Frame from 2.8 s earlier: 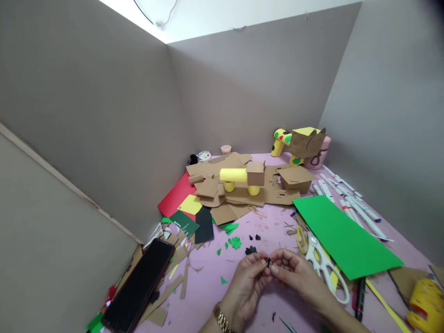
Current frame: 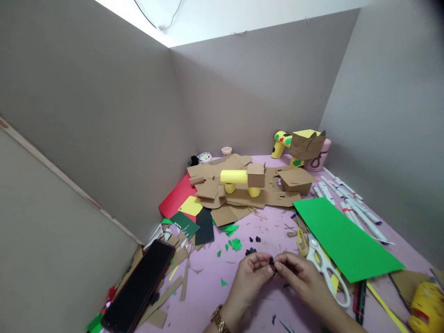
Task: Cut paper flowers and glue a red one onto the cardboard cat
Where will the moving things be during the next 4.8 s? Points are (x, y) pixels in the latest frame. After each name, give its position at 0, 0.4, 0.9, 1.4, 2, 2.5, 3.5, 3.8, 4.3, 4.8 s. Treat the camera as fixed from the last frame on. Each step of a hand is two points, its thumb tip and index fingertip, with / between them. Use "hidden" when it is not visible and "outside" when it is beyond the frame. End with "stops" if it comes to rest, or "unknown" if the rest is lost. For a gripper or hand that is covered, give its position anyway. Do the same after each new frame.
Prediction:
black paper flower: (271, 263) (269, 266) (270, 268) (271, 269) (271, 262) (273, 265) (270, 266) (266, 261) (269, 244) (271, 242)
left hand: (278, 268)/(272, 262) (270, 260)/(269, 267) (273, 264)/(273, 273) (273, 264)/(274, 273) (274, 267)/(274, 258) (269, 258)/(271, 269) (270, 261)/(266, 269) (267, 256)/(264, 264) (252, 249)/(256, 255) (235, 246)/(241, 254)
right hand: (273, 263)/(274, 274) (272, 261)/(272, 274) (270, 267)/(274, 278) (270, 267)/(274, 277) (273, 264)/(275, 271) (276, 259)/(278, 267) (272, 262)/(276, 272) (276, 251)/(280, 263) (270, 238)/(270, 241) (254, 235)/(255, 228)

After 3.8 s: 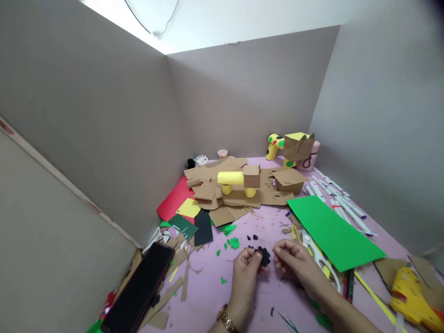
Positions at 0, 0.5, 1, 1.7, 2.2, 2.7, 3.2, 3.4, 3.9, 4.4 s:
black paper flower: (264, 256) (266, 241) (268, 239) (270, 235) stops
black paper flower: (255, 237) (255, 237) (254, 235) (268, 264) (276, 264) (274, 262) (274, 261) (273, 262) stops
left hand: (264, 251)/(262, 260) (250, 246)/(255, 252) (234, 244)/(240, 252) (265, 262)/(269, 264) (276, 270)/(282, 261) (274, 268)/(283, 259) (274, 267)/(282, 257) (273, 267)/(281, 256) (268, 258)/(277, 267) (269, 257)/(270, 267)
right hand: (273, 246)/(277, 258) (267, 236)/(267, 238) (252, 234)/(252, 227) (269, 261)/(274, 270) (276, 260)/(280, 269) (274, 259)/(277, 274) (274, 260)/(277, 273) (274, 259)/(276, 273) (274, 260)/(275, 268) (271, 262)/(270, 272)

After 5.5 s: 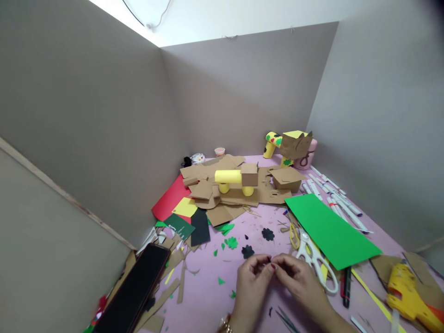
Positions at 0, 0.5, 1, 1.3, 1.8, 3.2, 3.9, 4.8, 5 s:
black paper flower: (270, 262) (268, 262) (265, 264) (266, 265) (266, 262) (264, 247) stops
folded black paper cutout: (246, 236) (246, 236) (246, 236) (246, 236) (246, 236) (246, 236) (267, 256) (270, 263) (273, 265)
left hand: (270, 262)/(273, 261) (267, 267)/(267, 259) (263, 272)/(266, 264) (264, 268)/(271, 264) (268, 257)/(265, 273) (228, 243)/(235, 250) (260, 255)/(262, 260) (269, 263)/(274, 267) (274, 266)/(275, 261)
right hand: (271, 265)/(270, 273) (273, 264)/(271, 273) (272, 270)/(266, 272) (273, 269)/(267, 274) (272, 258)/(272, 270) (258, 233)/(260, 234) (268, 252)/(268, 259) (271, 262)/(270, 272) (273, 259)/(274, 272)

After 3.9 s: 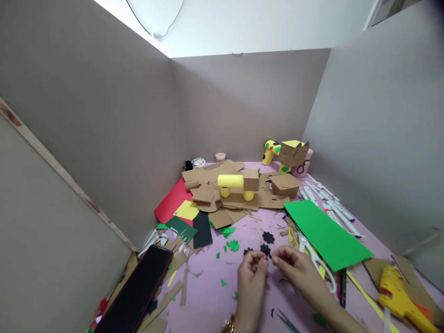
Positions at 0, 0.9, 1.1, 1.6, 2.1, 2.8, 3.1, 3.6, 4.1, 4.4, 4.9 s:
folded black paper cutout: (269, 257) (272, 265) (275, 266) (276, 266) (277, 266) (275, 263) stops
left hand: (264, 256)/(265, 261) (272, 263)/(277, 267) (277, 266)/(278, 262) (278, 264)/(276, 262) (277, 271)/(279, 261) (275, 262)/(281, 260) (275, 259)/(281, 263) (274, 259)/(280, 263) (271, 264)/(270, 269) stops
right hand: (271, 253)/(270, 260) (274, 262)/(272, 272) (276, 259)/(276, 272) (276, 258)/(278, 270) (277, 261)/(280, 273) (277, 262)/(279, 272) (276, 262)/(277, 275) (276, 260)/(276, 275) (275, 264)/(275, 275) stops

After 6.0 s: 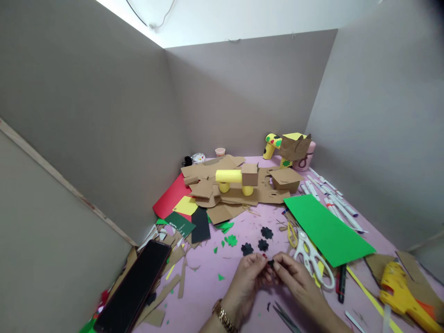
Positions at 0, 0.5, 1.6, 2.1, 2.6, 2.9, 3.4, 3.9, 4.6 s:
left hand: (269, 257)/(270, 268) (271, 259)/(272, 268) (271, 258)/(272, 269) (270, 258)/(269, 263) (271, 259)/(271, 262) (270, 256)/(273, 264) (271, 257)/(274, 265) (273, 259)/(275, 263) (272, 258)/(275, 260)
right hand: (272, 263)/(274, 276) (273, 261)/(274, 272) (271, 260)/(272, 270) (273, 264)/(272, 269) (274, 268)/(265, 264) stops

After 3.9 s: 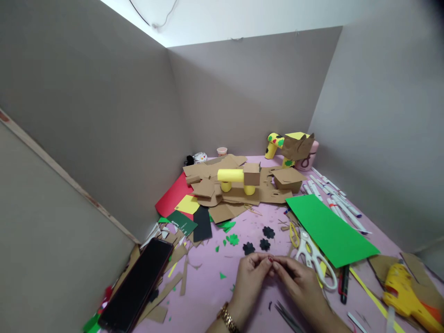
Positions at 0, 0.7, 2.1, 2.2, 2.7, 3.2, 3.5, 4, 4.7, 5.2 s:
right hand: (275, 264)/(268, 262) (276, 264)/(268, 261) (275, 262)/(268, 261) (274, 262)/(268, 261) (272, 263)/(270, 271) (270, 263)/(270, 274) (270, 264)/(271, 272) (272, 262)/(271, 274) (273, 261)/(272, 271) (274, 260)/(274, 269)

